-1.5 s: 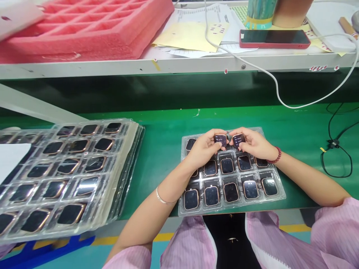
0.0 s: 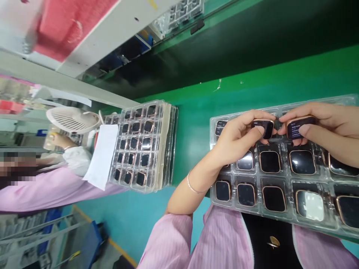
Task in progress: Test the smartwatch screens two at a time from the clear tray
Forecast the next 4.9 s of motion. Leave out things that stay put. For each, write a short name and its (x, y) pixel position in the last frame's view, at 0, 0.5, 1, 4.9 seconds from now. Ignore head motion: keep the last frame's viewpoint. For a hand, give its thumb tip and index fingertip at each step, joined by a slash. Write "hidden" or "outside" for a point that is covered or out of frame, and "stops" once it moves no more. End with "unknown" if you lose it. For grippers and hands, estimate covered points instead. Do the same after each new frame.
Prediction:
rose-gold smartwatch: (263, 129) (261, 126) (257, 123) (265, 115)
rose-gold smartwatch: (300, 128) (299, 125) (297, 124) (298, 116)
left hand: (270, 127)/(276, 122) (272, 128)/(272, 117) (268, 130)/(269, 114) (260, 118)/(274, 102)
right hand: (295, 125)/(277, 122) (293, 130)/(278, 121) (295, 133)/(276, 117) (291, 118)/(285, 103)

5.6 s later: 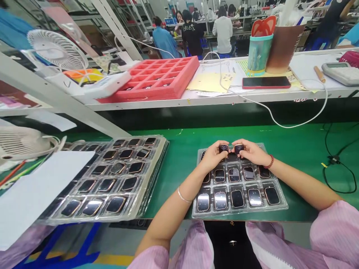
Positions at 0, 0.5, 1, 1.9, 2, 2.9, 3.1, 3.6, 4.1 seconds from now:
left hand: (228, 154)/(229, 145) (228, 153)/(229, 144) (225, 156)/(229, 142) (227, 154)/(229, 142) (227, 155)/(229, 142) (229, 152)/(229, 145) (230, 149)/(229, 147) (227, 145)/(229, 146) (230, 151)/(233, 143)

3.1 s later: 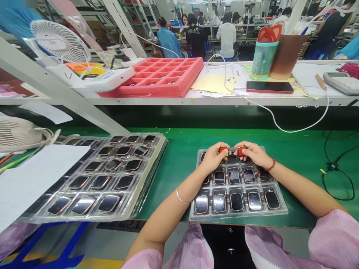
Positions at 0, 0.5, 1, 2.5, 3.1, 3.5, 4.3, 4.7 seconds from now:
rose-gold smartwatch: (242, 151) (244, 152) (245, 151) (245, 152) (242, 148) (244, 149) (241, 149) (246, 145)
left hand: (231, 151)/(230, 149) (228, 146)/(230, 147) (230, 153)/(235, 145) (229, 150)/(235, 147) (225, 158)/(231, 143) (228, 157)/(232, 145) (228, 157)/(230, 144) (231, 156)/(229, 141)
right hand: (239, 152)/(234, 149) (239, 153)/(237, 151) (241, 153)/(238, 147) (240, 152)/(239, 151) (240, 155)/(236, 146) (241, 153)/(238, 149) (242, 156)/(234, 144) (242, 150)/(239, 137)

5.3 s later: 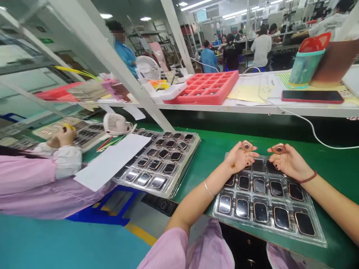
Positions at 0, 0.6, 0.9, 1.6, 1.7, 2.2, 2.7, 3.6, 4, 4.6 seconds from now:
rose-gold smartwatch: (247, 146) (254, 157) stops
rose-gold smartwatch: (279, 149) (270, 158) (273, 160) stops
left hand: (243, 142)/(257, 152) (258, 167)/(259, 152) (258, 165)/(260, 153) (257, 166)/(262, 156) (258, 165)/(261, 156) (256, 166)/(261, 156) (259, 164)/(260, 156) (260, 164)/(259, 157) (260, 166)/(261, 157) (254, 168)/(258, 153)
right hand: (283, 145)/(270, 154) (267, 166)/(266, 154) (269, 166)/(266, 156) (269, 167)/(265, 158) (268, 166)/(265, 158) (269, 165)/(264, 157) (270, 166)/(265, 158) (268, 166)/(264, 158) (269, 166)/(264, 158) (271, 168)/(265, 157)

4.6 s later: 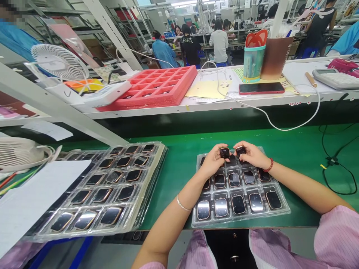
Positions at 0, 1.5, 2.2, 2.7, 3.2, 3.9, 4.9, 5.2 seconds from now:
rose-gold smartwatch: (224, 153) (223, 152) (221, 151) (198, 166) (212, 157) (222, 154) (222, 149) (227, 153)
rose-gold smartwatch: (241, 151) hidden (235, 147) (264, 158) (254, 152) (238, 151) (236, 145) (236, 151)
left hand: (225, 162)/(227, 147) (227, 158)/(227, 146) (224, 156)/(225, 146) (201, 179)/(209, 150) (212, 168)/(217, 148) (226, 158)/(225, 150) (221, 150)/(222, 140) (228, 157)/(226, 144)

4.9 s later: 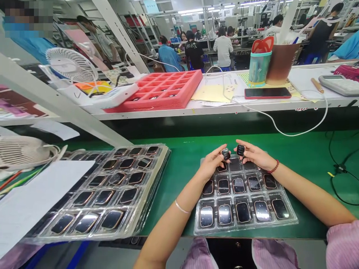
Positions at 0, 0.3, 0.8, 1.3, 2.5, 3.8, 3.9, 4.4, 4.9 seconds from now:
rose-gold smartwatch: (225, 154) (230, 158) (232, 157) (231, 158) (236, 163) (235, 166) stops
rose-gold smartwatch: (240, 150) (240, 156) hidden hidden (247, 162) hidden hidden hidden hidden
rose-gold smartwatch: hidden hidden hidden hidden hidden (244, 155) (244, 154) (242, 163) (243, 157)
left hand: (225, 155)/(225, 145) (232, 162)/(230, 149) (235, 162)/(233, 148) (232, 161)/(232, 148) (237, 162)/(238, 163) (231, 161)/(230, 154) (230, 160)/(231, 153) (227, 161)/(231, 151) (229, 166)/(231, 154)
right hand: (241, 154)/(235, 142) (240, 162)/(234, 152) unknown

